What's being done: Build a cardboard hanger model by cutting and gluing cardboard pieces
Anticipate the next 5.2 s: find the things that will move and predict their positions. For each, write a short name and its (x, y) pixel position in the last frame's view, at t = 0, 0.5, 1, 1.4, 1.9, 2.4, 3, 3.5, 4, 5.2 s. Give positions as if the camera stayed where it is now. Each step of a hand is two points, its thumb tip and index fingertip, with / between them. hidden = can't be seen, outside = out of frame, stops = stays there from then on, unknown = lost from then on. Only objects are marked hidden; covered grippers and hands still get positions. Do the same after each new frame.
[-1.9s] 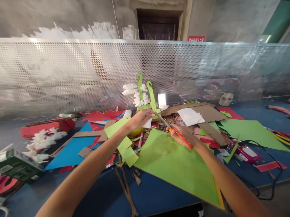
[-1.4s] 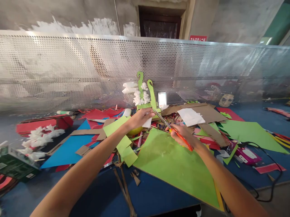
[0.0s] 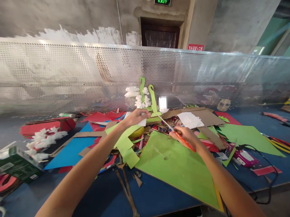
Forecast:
scissors with orange and yellow handles: (175, 133) (166, 150) stops
notched light green paper sheet: (124, 140) (124, 140) (124, 140) (124, 140) (124, 140) (124, 140) (124, 141) (124, 144) (134, 149) (153, 112)
small white paper piece: (144, 125) (140, 124) (137, 130) hidden hidden hidden hidden hidden hidden (161, 134)
tiny brown cardboard piece: (153, 118) (152, 121) (151, 123) hidden hidden hidden hidden hidden (158, 127) (167, 122)
left hand: (151, 115)/(148, 119) (151, 120)/(149, 122) (147, 127)/(146, 129) (145, 134)/(149, 134) (130, 130)/(135, 126) (129, 130)/(125, 125) (135, 128)/(134, 120) (139, 131)/(139, 123) (150, 126)/(147, 125) (172, 126)/(170, 128)
right hand: (169, 134)/(173, 137) (160, 139)/(161, 134) (152, 125)/(152, 124) (157, 140)/(158, 140) (158, 142)/(157, 142) (159, 137)/(158, 137) (158, 137)/(157, 135) (157, 137)/(156, 135) (159, 132)/(159, 131) (168, 120)/(168, 120)

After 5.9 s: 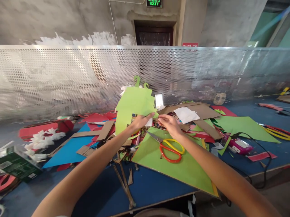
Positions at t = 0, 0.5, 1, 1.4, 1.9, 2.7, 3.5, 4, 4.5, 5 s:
notched light green paper sheet: (134, 106) (138, 105) (146, 106) (155, 107) (161, 113) (158, 114) (160, 114) stops
left hand: (155, 113)/(154, 116) (156, 117)/(155, 120) (156, 120)/(156, 120) (157, 123)/(157, 122) (159, 121)/(153, 121) (158, 122)/(153, 122) (160, 121)/(157, 120) (160, 119)/(157, 120) stops

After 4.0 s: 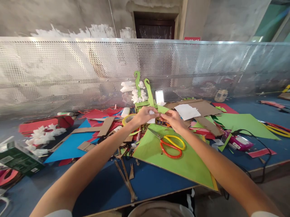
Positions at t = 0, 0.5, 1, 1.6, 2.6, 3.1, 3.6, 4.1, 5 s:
scissors with orange and yellow handles: (163, 140) (163, 140) (163, 140) (163, 140) (163, 140) (163, 140) (162, 139) (160, 126) (160, 119)
notched light green paper sheet: (161, 110) (161, 110) (162, 110) (163, 109) (163, 109) (160, 108) (119, 75) (139, 103) (147, 108)
small white paper piece: (151, 118) (151, 119) (152, 119) (154, 119) (152, 120) (150, 117) (91, 77) (137, 109) (143, 110)
left hand: (161, 116)/(158, 116) (159, 114)/(158, 116) (160, 114)/(158, 116) (162, 115)/(160, 116) (161, 115)/(159, 117) (158, 112)/(155, 114) (113, 83)/(110, 81) (140, 100)/(140, 103) (146, 100)/(144, 105)
right hand: (159, 116)/(161, 115) (160, 115)/(162, 115) (159, 116)/(160, 114) (160, 115)/(161, 114) (160, 116)/(161, 115) (160, 116)/(161, 117) (166, 147)/(162, 136) (161, 132)/(159, 126) (155, 120)/(158, 123)

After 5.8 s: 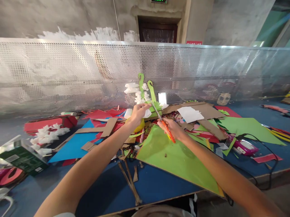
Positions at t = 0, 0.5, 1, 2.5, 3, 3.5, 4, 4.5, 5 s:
notched light green paper sheet: (154, 109) (152, 110) hidden (148, 107) stops

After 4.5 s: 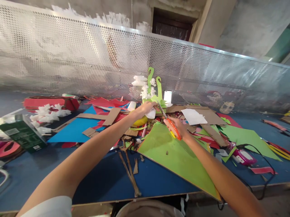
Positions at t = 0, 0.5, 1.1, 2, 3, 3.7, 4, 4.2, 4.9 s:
scissors with orange and yellow handles: (167, 121) (168, 119) (175, 117) (180, 114) stops
notched light green paper sheet: (155, 101) (155, 101) (158, 97) (172, 110) stops
small white paper piece: (151, 113) (153, 113) (151, 108) (159, 125) (160, 125) (162, 124) stops
left hand: (158, 104)/(157, 110) (159, 103)/(159, 110) (154, 97)/(154, 105) (169, 121)/(165, 124) (170, 121)/(167, 125) (172, 117)/(164, 121) (172, 117)/(164, 120) (172, 116)/(166, 121) (173, 117)/(164, 120)
right hand: (164, 121)/(164, 124) (165, 119)/(164, 123) (169, 116)/(169, 118) (171, 116)/(176, 113) stops

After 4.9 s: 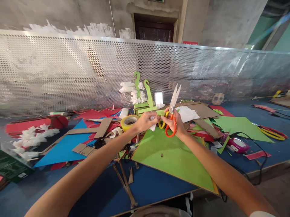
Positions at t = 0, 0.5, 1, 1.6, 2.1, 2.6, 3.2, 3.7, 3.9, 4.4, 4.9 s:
scissors with orange and yellow handles: (170, 115) (170, 115) (168, 114) (161, 121) (162, 121) (162, 121) (161, 122) (169, 120) (170, 122) (170, 123) (169, 124)
notched light green paper sheet: (160, 112) (160, 112) (157, 111) (152, 105) (154, 107) (154, 106) (154, 106) (149, 113) (148, 116) stops
small white paper piece: (153, 127) (151, 127) (146, 118) (142, 113) (144, 114) (144, 114) (144, 115) (139, 119) (137, 121) (135, 123) (135, 123)
left hand: (162, 119)/(154, 123) (161, 119)/(156, 123) (151, 108)/(149, 114) (145, 103)/(144, 108) (146, 103)/(146, 109) (146, 103)/(146, 109) (147, 103)/(146, 109) (147, 111)/(144, 115) (147, 114)/(144, 118) (147, 119)/(144, 121) (147, 119)/(144, 122)
right hand: (161, 117)/(166, 113) (161, 117)/(166, 113) (160, 115)/(163, 115) (155, 122)/(159, 125) (154, 122)/(158, 125) (154, 121)/(160, 126) (154, 120)/(160, 126) (166, 122)/(165, 125) (166, 125)/(167, 127) (167, 128)/(168, 128) (166, 128)/(170, 129)

